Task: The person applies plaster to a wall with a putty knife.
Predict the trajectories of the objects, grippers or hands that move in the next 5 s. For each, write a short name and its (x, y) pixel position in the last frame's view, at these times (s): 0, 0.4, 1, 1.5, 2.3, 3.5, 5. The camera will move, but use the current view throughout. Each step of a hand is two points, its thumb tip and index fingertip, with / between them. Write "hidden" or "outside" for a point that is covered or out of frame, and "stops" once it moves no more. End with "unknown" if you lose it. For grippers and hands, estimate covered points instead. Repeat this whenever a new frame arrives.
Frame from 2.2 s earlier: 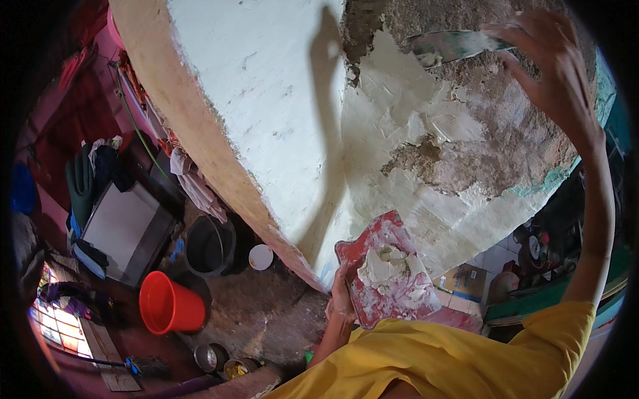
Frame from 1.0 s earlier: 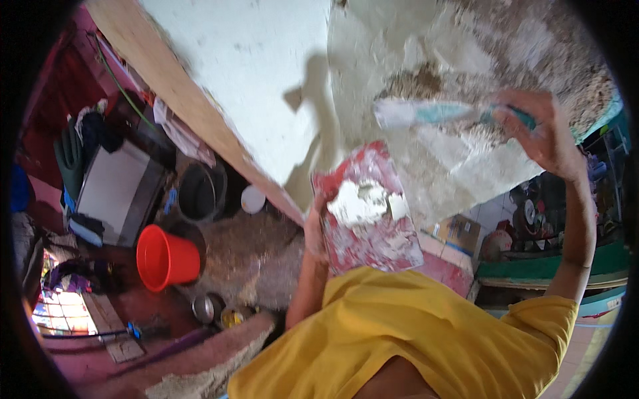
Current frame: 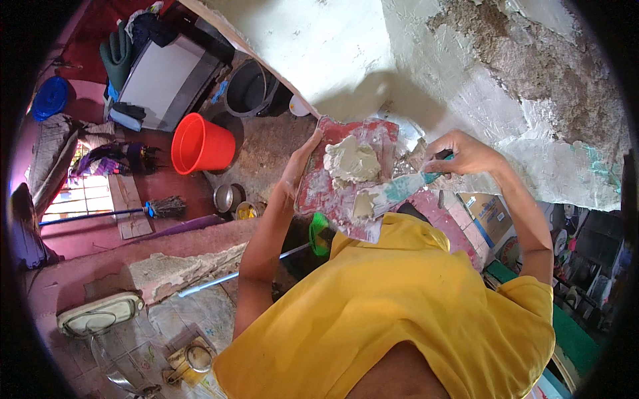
putty knife with teal handle: (407, 185) (412, 168) hidden outside hidden hidden outside
red plastic board with plaster: (347, 177) (339, 175) (402, 68) (397, 79) (395, 80) (405, 95) (398, 96)
left hand: (319, 131)/(339, 131) (296, 150)/(317, 141) (322, 45)/(380, 29) (332, 49)/(380, 41) (328, 49)/(375, 41) (346, 62)/(387, 59) (337, 61)/(383, 59)
right hand: (431, 169)/(430, 166) (442, 184)/(440, 158) unknown

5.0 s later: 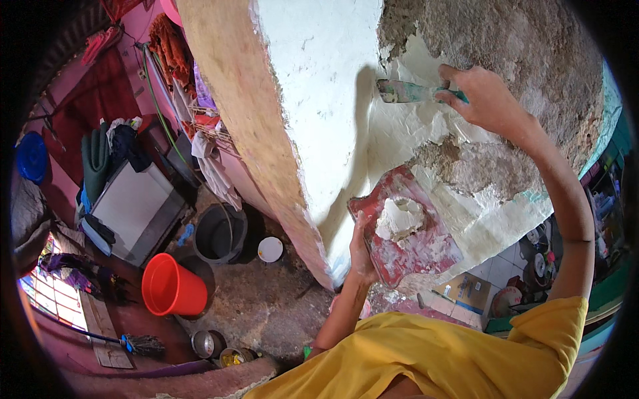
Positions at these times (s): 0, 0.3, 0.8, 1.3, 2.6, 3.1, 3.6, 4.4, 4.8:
putty knife with teal handle: (422, 93) (426, 86) (422, 98) (433, 96) (429, 252) (452, 250) (425, 252) (435, 267) (422, 278)
red plastic board with plaster: (404, 227) (407, 227) (405, 228) (406, 229) (387, 266) (359, 291) (360, 296) (375, 299) (373, 300)
left hand: (361, 212)/(386, 203) (364, 213)/(386, 203) (365, 217)/(383, 206) (366, 217)/(384, 207) (342, 249)/(362, 237) (318, 277)/(328, 264) (325, 273)/(336, 258) (352, 265)/(367, 264) (353, 267)/(367, 266)
right hand: (446, 93)/(448, 74) (451, 93)/(454, 76) (447, 109)/(452, 90) (457, 106)/(463, 93) (451, 252)/(450, 249) (470, 252)/(467, 242) (446, 256)/(442, 243) (469, 255)/(457, 250) (448, 268)/(442, 263)

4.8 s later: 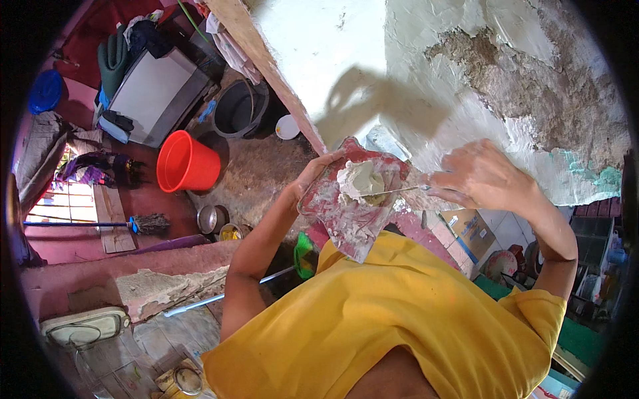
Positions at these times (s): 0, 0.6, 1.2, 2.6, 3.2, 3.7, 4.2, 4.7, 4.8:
putty knife with teal handle: (407, 189) (405, 189) outside hidden hidden hidden hidden hidden (528, 39)
red plastic board with plaster: (354, 197) (350, 181) (409, 90) (427, 65) (412, 32) (423, 23) (444, 8) (430, 46) (414, 91)
left hand: (341, 152)/(358, 155) (328, 151)/(347, 153) (349, 69)/(373, 60) (362, 40)/(388, 34) (349, 11)/(386, 1) outside outside (350, 11)/(401, 1) (334, 43)/(379, 31)
right hand: (444, 191)/(439, 181) (425, 194)/(419, 174) (535, 10)/(539, 0) unknown

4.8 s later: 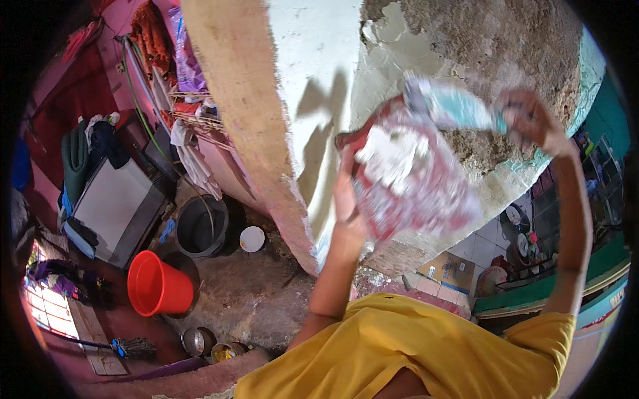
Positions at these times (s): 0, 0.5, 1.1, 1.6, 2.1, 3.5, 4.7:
putty knife with teal handle: (466, 111) (420, 228) (453, 168) (418, 59) (422, 33) (414, 33) (409, 48)
red plastic board with plaster: (407, 175) (360, 249) (350, 262) (315, 269) (292, 278) (268, 281) (270, 277)
left hand: (346, 152)/(372, 137) (315, 241)/(328, 225) (301, 265)/(314, 253) (274, 274)/(285, 259) (248, 287)/(259, 275) (224, 303)/(233, 289) (226, 297)/(233, 285)
right hand: (510, 118)/(498, 105) (440, 225)/(438, 220) (477, 180)/(476, 162) (421, 95)/(441, 84) (454, 64)/(456, 39) (452, 48)/(445, 29) (440, 72)/(432, 54)

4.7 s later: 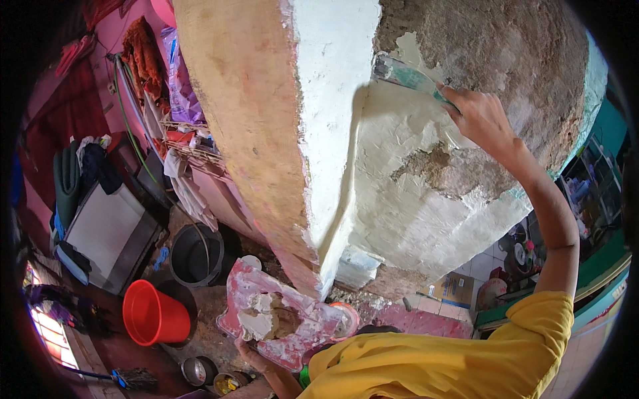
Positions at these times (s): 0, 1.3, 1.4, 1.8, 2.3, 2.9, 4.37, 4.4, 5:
putty knife with teal handle: (419, 82) (430, 84) (431, 85) (425, 94) (425, 98) (442, 186) (424, 112) (423, 110) (395, 87)
left hand: (236, 340)/(241, 327) (237, 339)/(244, 325) (238, 338)/(244, 324) (241, 342)/(247, 329) (238, 348)/(244, 338) (242, 351)/(248, 342) (248, 348)/(256, 338) (248, 348)/(255, 338) (248, 342)/(254, 336)
right hand: (450, 108)/(443, 88) (461, 112)/(454, 90) (459, 110)/(454, 87) (453, 122)/(449, 98) (458, 129)/(449, 105) (468, 208)/(466, 184) (445, 104)/(443, 80) (440, 102)/(439, 78) (414, 78)/(410, 53)

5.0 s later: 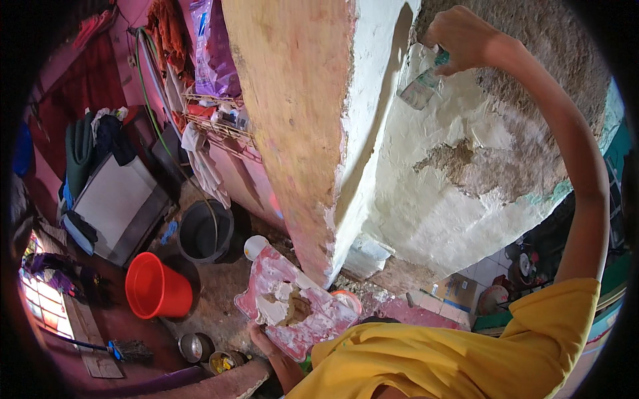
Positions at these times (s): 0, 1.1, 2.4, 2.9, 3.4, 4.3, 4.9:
putty knife with teal handle: (427, 79) (448, 25) (333, 281) (374, 285) (459, 100) (436, 37) (451, 23)
red plastic board with plaster: (294, 303) (289, 299) (277, 325) (269, 319) (282, 317) (286, 312) (290, 310)
left hand: (252, 322)/(259, 316) (254, 317)/(258, 308) (240, 311)/(255, 299) (229, 321)/(233, 312) (247, 325)/(252, 318) (252, 320)/(256, 315) (256, 318)/(262, 316)
right hand: (447, 72)/(445, 47) (466, 11)/outside (359, 280)/(351, 268) (403, 285)/(392, 269) (490, 97)/(501, 83) (456, 28)/(472, 20) (462, 18)/(478, 9)

